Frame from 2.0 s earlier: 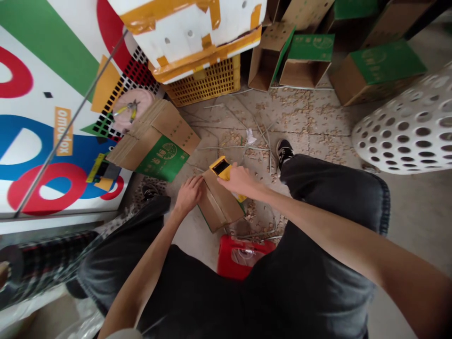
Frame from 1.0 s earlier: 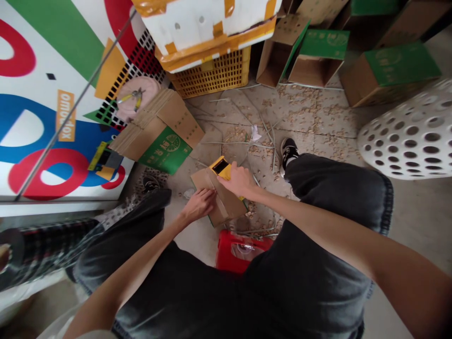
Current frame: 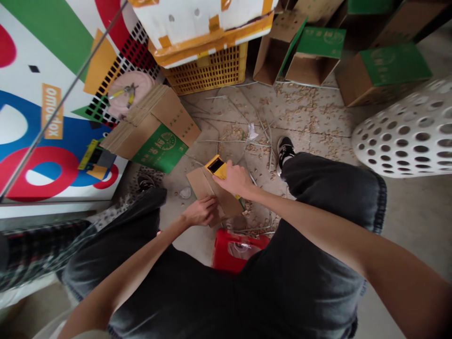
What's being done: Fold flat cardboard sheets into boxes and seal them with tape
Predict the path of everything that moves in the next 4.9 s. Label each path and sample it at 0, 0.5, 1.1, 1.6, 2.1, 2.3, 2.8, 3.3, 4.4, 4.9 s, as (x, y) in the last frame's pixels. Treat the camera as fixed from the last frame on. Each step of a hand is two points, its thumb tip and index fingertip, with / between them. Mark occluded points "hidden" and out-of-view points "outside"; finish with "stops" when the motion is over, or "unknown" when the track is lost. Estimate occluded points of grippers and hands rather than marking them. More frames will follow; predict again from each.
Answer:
yellow tape dispenser: (220, 170) (219, 171) (220, 170) (222, 148) (239, 131) (239, 131) (241, 128) (235, 131) (231, 166) (227, 168)
small brown cardboard box: (215, 196) (217, 197) (216, 196) (221, 198) (230, 203) (236, 206) (232, 208) (228, 210) stops
left hand: (211, 213)/(220, 206) (211, 211)/(220, 200) (217, 215)/(226, 206) (205, 180)/(202, 172) unknown
right hand: (214, 176)/(228, 168) (213, 176)/(227, 169) (213, 176)/(227, 168) (213, 154)/(230, 147) (229, 135)/(246, 127) (228, 137)/(247, 129) (231, 134)/(248, 125) (227, 137)/(244, 129) (226, 171)/(234, 165) (223, 174)/(232, 169)

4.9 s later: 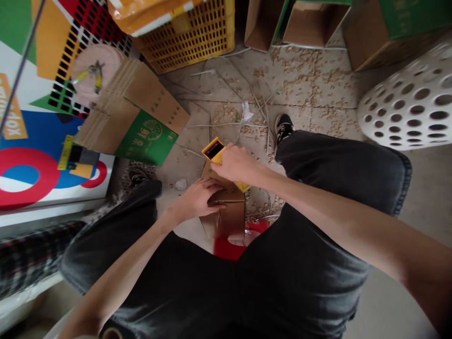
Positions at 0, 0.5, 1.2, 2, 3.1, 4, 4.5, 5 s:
yellow tape dispenser: (218, 156) hidden hidden (213, 160) stops
left hand: (225, 206)/(226, 191) (221, 205)/(224, 197) (226, 201)/(230, 186) (220, 217)/(226, 201) (222, 201)/(226, 189) (220, 200)/(227, 191) (218, 199)/(230, 190) (216, 209)/(226, 201)

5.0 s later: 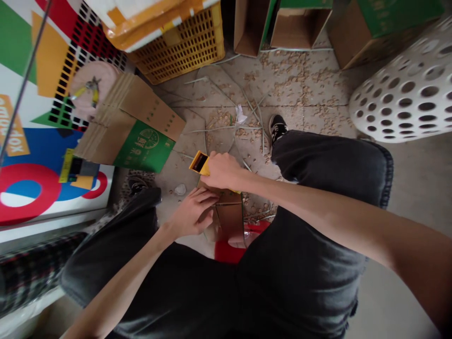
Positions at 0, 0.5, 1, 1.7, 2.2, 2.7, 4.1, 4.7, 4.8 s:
left hand: (212, 212)/(222, 204) (216, 210)/(226, 198) (213, 215)/(223, 205) (217, 210)/(223, 205) (218, 208)/(226, 199) (217, 204)/(219, 208) (224, 206)/(225, 188) (223, 211)/(224, 201) (225, 213)/(225, 198)

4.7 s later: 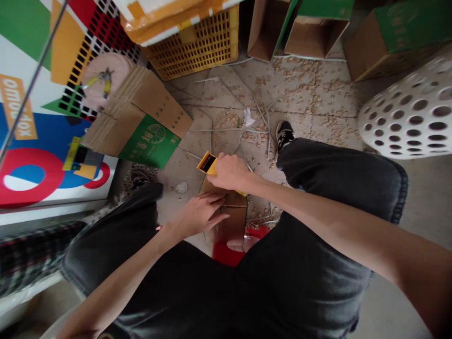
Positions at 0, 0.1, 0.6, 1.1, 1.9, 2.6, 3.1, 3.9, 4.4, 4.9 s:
left hand: (227, 213)/(227, 203) (229, 215)/(229, 200) (229, 214)/(229, 193) (221, 212)/(223, 207) (218, 216)/(224, 206) (218, 217)/(224, 200) (220, 189)/(223, 186) (206, 191)/(209, 186) (211, 190)/(211, 185) (220, 187)/(221, 180)

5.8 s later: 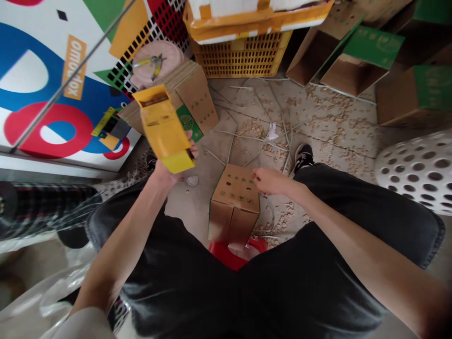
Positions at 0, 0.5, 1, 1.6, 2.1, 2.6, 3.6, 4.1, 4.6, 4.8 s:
yellow tape dispenser: (166, 130) (132, 129) (139, 132) (145, 132) (152, 136) (178, 138) (187, 149) (187, 154) (190, 162) (191, 165)
left hand: (188, 133)/(184, 141) (171, 123)/(157, 134) (169, 123)/(165, 132) (182, 129)/(165, 141) (187, 131)/(173, 144) (184, 143)/(181, 140) (181, 146)/(179, 138) (182, 141)/(176, 139) (186, 144)/(183, 142) (190, 149)/(186, 147)
right hand: (258, 183)/(253, 185) (256, 197)/(250, 198) (249, 190)/(254, 200) (249, 191)/(235, 181) (247, 185)/(243, 183) (237, 206)/(239, 202) stops

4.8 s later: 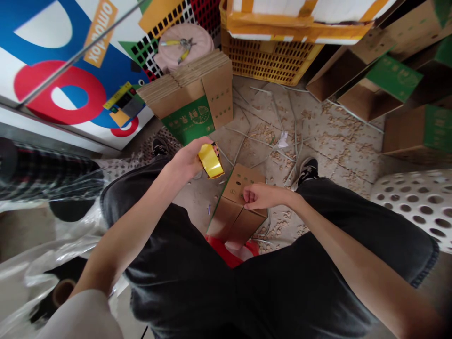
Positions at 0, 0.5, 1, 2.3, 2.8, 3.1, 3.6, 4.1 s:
right hand: (246, 208)/(248, 204) (244, 209)/(248, 204) (251, 204)/(249, 202) (268, 216)/(266, 216) (266, 217)/(267, 216) (265, 216)/(268, 216) (253, 212)/(268, 216) (251, 212)/(262, 212)

